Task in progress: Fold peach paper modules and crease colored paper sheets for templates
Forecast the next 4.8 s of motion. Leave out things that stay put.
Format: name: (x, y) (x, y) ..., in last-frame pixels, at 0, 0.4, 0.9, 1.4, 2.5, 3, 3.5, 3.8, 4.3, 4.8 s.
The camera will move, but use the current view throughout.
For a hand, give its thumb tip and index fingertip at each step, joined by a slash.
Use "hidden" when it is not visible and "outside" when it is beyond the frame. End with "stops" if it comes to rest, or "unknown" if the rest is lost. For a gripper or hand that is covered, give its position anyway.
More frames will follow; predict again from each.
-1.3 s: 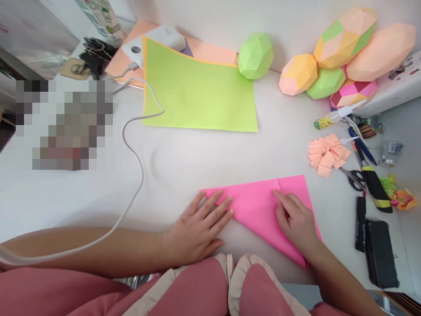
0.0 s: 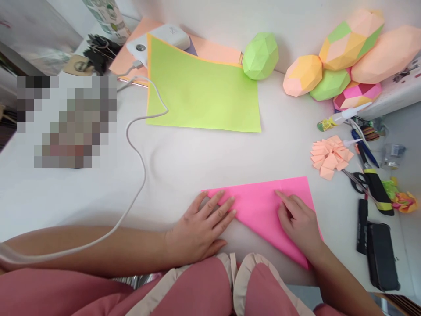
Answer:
left hand: (227, 242)/(236, 212) (227, 241)/(235, 213) (227, 240)/(233, 211) (226, 240)/(234, 210) (228, 238)/(234, 211) (227, 240)/(234, 210) (226, 238)/(229, 206) stops

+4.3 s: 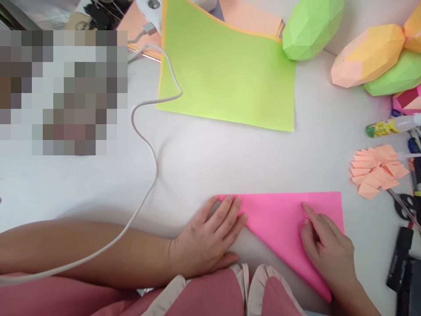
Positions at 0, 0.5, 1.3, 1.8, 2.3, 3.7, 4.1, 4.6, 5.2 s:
left hand: (239, 253)/(246, 215) (238, 251)/(244, 217) (238, 252)/(245, 219) (239, 253)/(246, 219) (239, 251)/(245, 217) (232, 239)/(218, 213) (224, 250)/(232, 211) (237, 260)/(249, 222) (269, 252)/(249, 236)
right hand: (309, 220)/(303, 203) (310, 222)/(304, 203) (311, 224)/(306, 200) (311, 224)/(307, 200) (309, 220)/(304, 201) (308, 218)/(300, 199) (307, 217)/(298, 196) stops

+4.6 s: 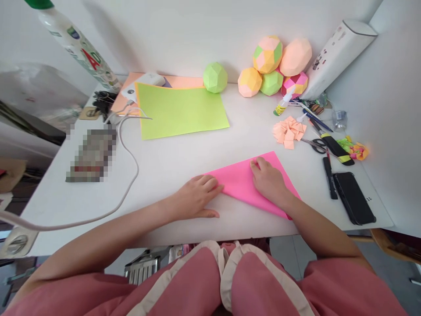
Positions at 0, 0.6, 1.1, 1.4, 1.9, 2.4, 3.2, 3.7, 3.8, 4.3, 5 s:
left hand: (218, 215)/(221, 189) (238, 199)/(225, 199) (248, 188)/(250, 174) (248, 187)/(250, 171) (247, 187)/(248, 173) (248, 193)/(248, 174) (248, 195)/(250, 173) (202, 177)/(204, 160) (200, 176)/(201, 159) (191, 170)/(192, 155) (199, 176)/(193, 154)
right hand: (258, 172)/(251, 164) (256, 172)/(251, 164) (255, 172)/(251, 168) (256, 172)/(251, 166) (255, 180)/(253, 178) (254, 198)/(255, 186) (253, 190)/(255, 171) (246, 191)/(252, 173) (246, 191)/(252, 173) (247, 190)/(253, 173) (208, 197)/(204, 184)

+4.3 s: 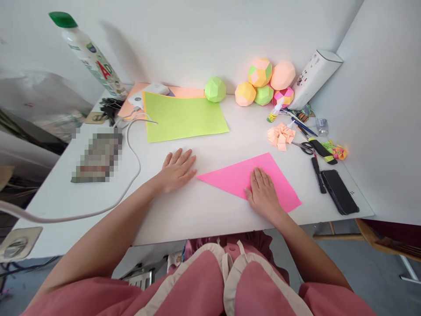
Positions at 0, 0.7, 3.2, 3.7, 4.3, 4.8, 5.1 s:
folded pink paper sheet: (251, 181) (251, 181) (251, 181) (251, 181) (234, 185) stops
thin red and white pen: (317, 162) (317, 162) (331, 151) (238, 161) (228, 172) (241, 186) (244, 186)
left hand: (195, 170)/(194, 157) (202, 175)/(196, 156) (219, 185)/(219, 166) (220, 187)/(221, 167) (210, 184)/(202, 165) (217, 187)/(224, 172) (236, 194)/(230, 171)
right hand: (246, 188)/(252, 172) (212, 194)/(208, 183) (334, 149)/(332, 153) (233, 167)/(228, 168) (223, 180)/(218, 173) (233, 203)/(229, 185) (234, 206)/(231, 183)

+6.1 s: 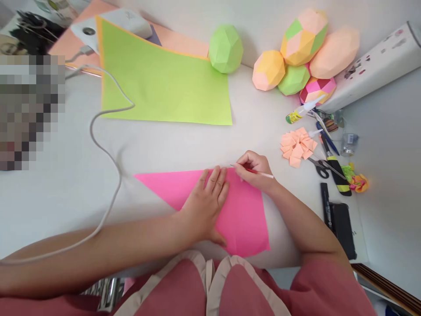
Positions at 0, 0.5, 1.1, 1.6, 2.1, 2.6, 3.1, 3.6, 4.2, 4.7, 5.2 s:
folded pink paper sheet: (220, 203) (220, 203) (220, 203) (220, 203) (221, 187) (222, 193) stops
thin red and white pen: (253, 171) (251, 173) (251, 173) (252, 169) (254, 154) (265, 224) (258, 255) stops
left hand: (228, 242)/(229, 184) (228, 243)/(229, 184) (228, 243)/(228, 185) (228, 243)/(228, 184) (220, 219)/(228, 183) (228, 229)/(227, 182) (227, 235)/(227, 182) stops
right hand: (235, 165)/(241, 169) (233, 169)/(240, 173) (232, 169)/(240, 173) (235, 164)/(244, 168) (236, 146)/(247, 152) (244, 215)/(255, 217) (237, 247)/(246, 254) stops

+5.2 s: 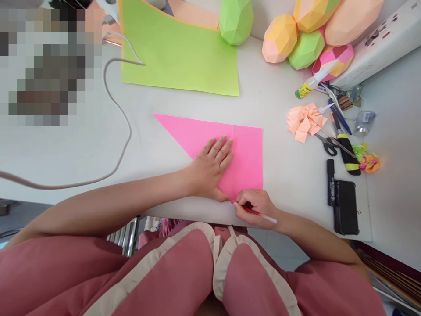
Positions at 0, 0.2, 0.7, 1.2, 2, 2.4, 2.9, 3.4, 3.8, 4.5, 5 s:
folded pink paper sheet: (225, 157) (225, 157) (225, 157) (225, 157) (225, 157) (225, 157) (225, 157) (225, 157) (216, 147) (204, 146) (204, 146)
thin red and white pen: (255, 212) (255, 212) (262, 193) (279, 167) (271, 169) (270, 170) (270, 172) (320, 140) (297, 148) (249, 150) (247, 157)
folded peach paper module: (301, 136) (301, 136) (301, 136) (301, 136) (301, 136) (301, 136) (301, 136) (306, 133) (283, 139) (232, 146) (232, 150)
left hand: (230, 198)/(231, 152) (230, 198)/(233, 153) (229, 198)/(232, 153) (233, 181)/(234, 152) (220, 136)/(214, 123) (221, 138)/(216, 120) (222, 139)/(216, 119) (221, 142)/(216, 119) (219, 138)/(224, 129) (232, 142)/(223, 148) (234, 153)/(231, 155)
right hand: (237, 204)/(245, 211) (237, 204)/(245, 211) (245, 187)/(250, 191) (263, 161)/(262, 153) (259, 163)/(256, 154) (259, 164)/(255, 156) (260, 165)/(255, 158) (301, 139)/(309, 132) (286, 141)/(287, 136) (234, 151)/(237, 144) (235, 152)/(238, 155)

